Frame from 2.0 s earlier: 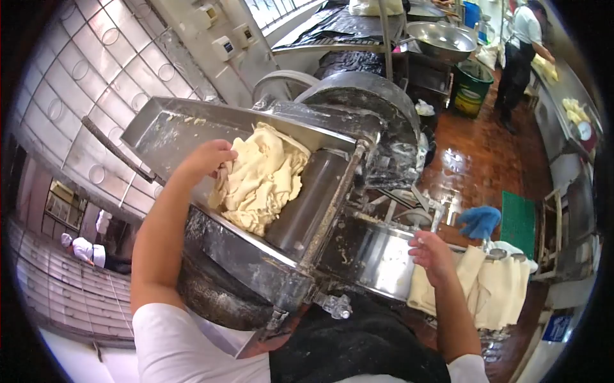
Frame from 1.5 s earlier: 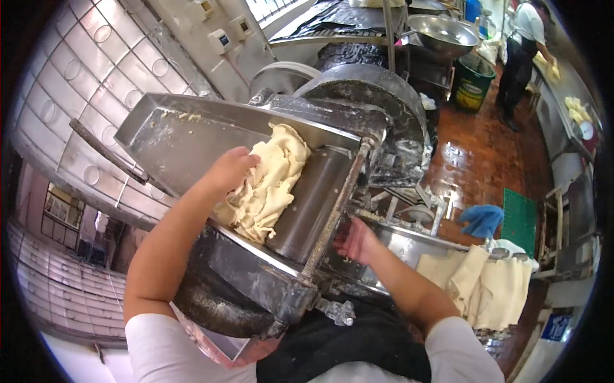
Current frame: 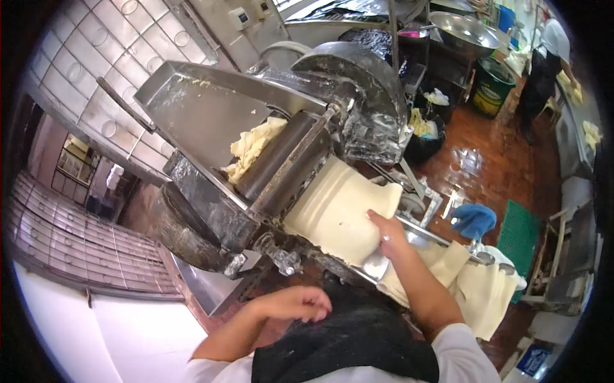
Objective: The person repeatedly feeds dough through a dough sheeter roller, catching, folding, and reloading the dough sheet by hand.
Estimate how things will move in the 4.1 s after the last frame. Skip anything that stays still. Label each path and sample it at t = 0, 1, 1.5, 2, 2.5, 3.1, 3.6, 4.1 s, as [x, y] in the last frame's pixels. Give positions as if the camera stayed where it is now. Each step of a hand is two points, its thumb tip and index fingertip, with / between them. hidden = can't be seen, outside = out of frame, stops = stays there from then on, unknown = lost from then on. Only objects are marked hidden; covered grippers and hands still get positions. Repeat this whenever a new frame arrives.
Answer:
dough batch rolled into a sheet: [341, 211] [369, 232] [368, 237] [364, 243] stops
long dough sheet: [432, 268] [432, 268] [432, 268] [419, 272] [421, 273] [434, 270] [439, 280] [502, 280]
left hand: [320, 318]/[328, 313] [322, 198]/[336, 194] [356, 236]/[353, 234] [373, 270]/[370, 273] [411, 265]/[407, 266] [433, 275]/[436, 274] [417, 268]/[418, 264] [411, 232]/[439, 247]
right hand: [370, 212]/[367, 212] [420, 251]/[417, 250] [420, 255]/[430, 245] [437, 278]/[441, 279] [436, 277]/[445, 277] [452, 272]/[453, 267] [456, 280]/[456, 278] [526, 273]/[521, 254]

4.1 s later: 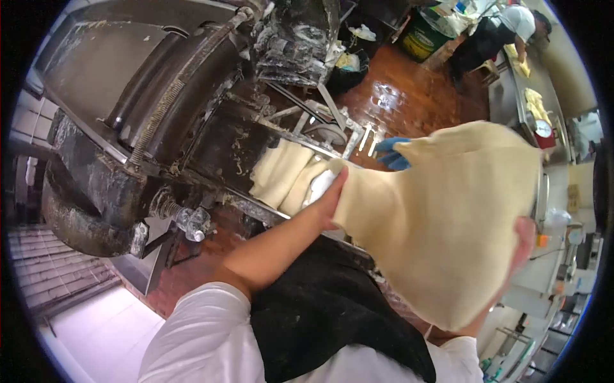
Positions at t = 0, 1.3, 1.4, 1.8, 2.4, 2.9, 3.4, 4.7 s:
dough batch rolled into a sheet: [286, 176] [286, 176] [286, 176] [286, 176] [286, 176] [291, 176] [311, 180] [329, 131]
long dough sheet: [451, 220] [384, 183] [337, 124] [187, 60] [178, 89] [164, 89] stops
right hand: [494, 220]/[482, 197] [557, 228]/[548, 197] [555, 217]/[545, 183] [395, 108]/[364, 85] [315, 163]/[314, 166] [290, 181]/[309, 179] [309, 179]/[312, 171] [421, 182]/[414, 145]

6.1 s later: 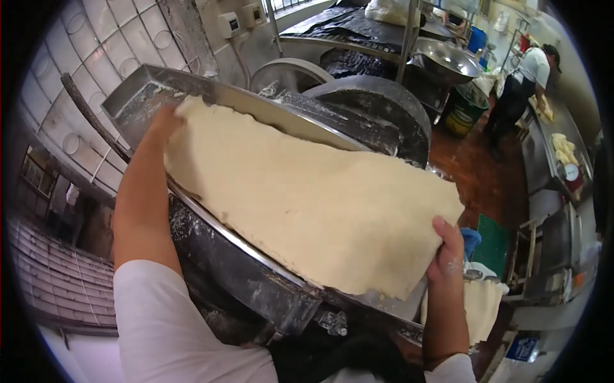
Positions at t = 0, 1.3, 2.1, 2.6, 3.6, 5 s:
dough batch rolled into a sheet: [312, 206] [291, 202] [320, 215] [363, 236] [346, 229] [368, 214]
left hand: [183, 118]/[175, 109] [348, 281]/[339, 269] [386, 277]/[379, 264] [391, 277]/[385, 267] [381, 286]/[388, 266] [391, 229]/[409, 218]
right hand: [438, 218]/[429, 198] [426, 277]/[418, 279] [417, 277]/[394, 285] [475, 236]/[455, 237] [432, 254]/[413, 243] [503, 197]/[469, 181]

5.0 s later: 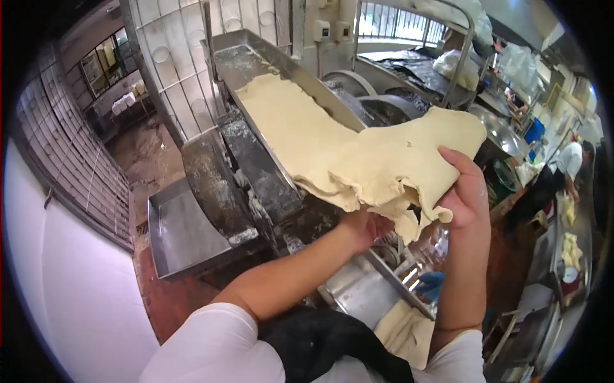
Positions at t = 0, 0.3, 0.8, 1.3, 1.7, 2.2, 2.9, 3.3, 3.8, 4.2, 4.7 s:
dough batch rolled into a sheet: [360, 158] [364, 122] [284, 116] [280, 124] [278, 125] [284, 125] [295, 125] stops
left hand: [375, 191]/[391, 194] [372, 98]/[387, 98] [270, 94]/[268, 90] [268, 103]/[268, 97] [266, 109]/[267, 102] [243, 117]/[250, 110] [293, 115]/[279, 81] [295, 114]/[280, 84] [294, 112]/[278, 87] [293, 87]/[277, 91] [298, 92]/[278, 96]
right hand: [444, 151]/[424, 141] [434, 121]/[420, 108] [362, 120]/[358, 125] [390, 199]/[381, 196] [339, 215]/[330, 213] [320, 181]/[306, 180] [341, 211]/[337, 217] [354, 239]/[351, 242] [358, 267]/[358, 269] [371, 286]/[369, 288] [388, 276]/[401, 273]

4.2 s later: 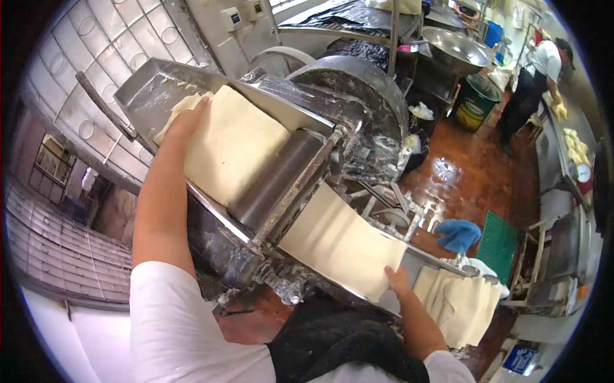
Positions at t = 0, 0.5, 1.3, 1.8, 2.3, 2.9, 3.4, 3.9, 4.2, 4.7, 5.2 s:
dough batch rolled into a sheet: [230, 148] [232, 150] [236, 155] [233, 149] [319, 225] [345, 240] [358, 251] [360, 251] [361, 251] [395, 242] [280, 147]
left hand: [208, 102]/[197, 112] [214, 106]/[201, 117] [229, 132]/[203, 120] [244, 131]/[227, 137] [155, 265]/[215, 220] [296, 243]/[312, 242] [287, 212]/[306, 208] [312, 215]/[330, 212] [348, 222]/[365, 220] [391, 222]/[398, 213] [150, 16]/[174, 22]
right hand: [387, 268]/[386, 269] [400, 253]/[413, 245] [285, 172]/[270, 172] [307, 199]/[300, 200] [350, 231]/[346, 230] [398, 262]/[396, 259] [431, 279]/[430, 277] [434, 289]/[432, 287] [432, 288]/[429, 290] [428, 283]/[422, 281] [410, 235]/[392, 229]

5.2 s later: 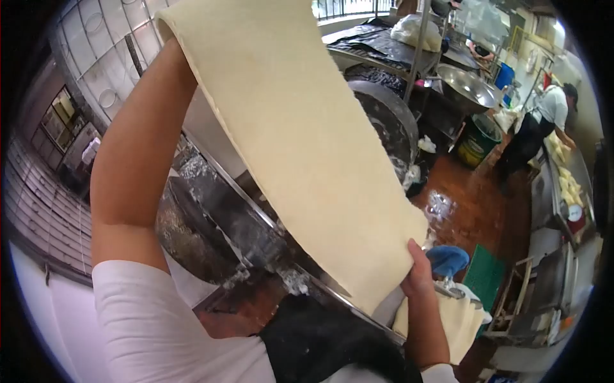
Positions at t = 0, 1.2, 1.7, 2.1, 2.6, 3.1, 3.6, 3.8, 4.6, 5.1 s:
dough batch rolled into a sheet: [302, 153] [262, 180] [308, 194] stops
pale dough sheet: [456, 324] [456, 324] [452, 318] [448, 323] [445, 305] [434, 283] [442, 251] [429, 208] [255, 145] [262, 151]
left hand: [230, 5]/[244, 18] [198, 86]/[192, 82] [272, 262]/[292, 186] [385, 323]/[394, 307] [404, 297]/[399, 308] [412, 280]/[410, 275] [435, 215]/[423, 211] [422, 114]/[413, 103] [229, 87]/[235, 80] [219, 111]/[211, 102]
right hand: [412, 241]/[395, 236] [400, 281]/[398, 285] [453, 316]/[472, 307] [457, 322]/[471, 319] [436, 303]/[442, 300] [431, 274]/[425, 272] [458, 283]/[454, 279] [447, 265]/[447, 263] [351, 191]/[344, 195] [362, 216]/[372, 198]

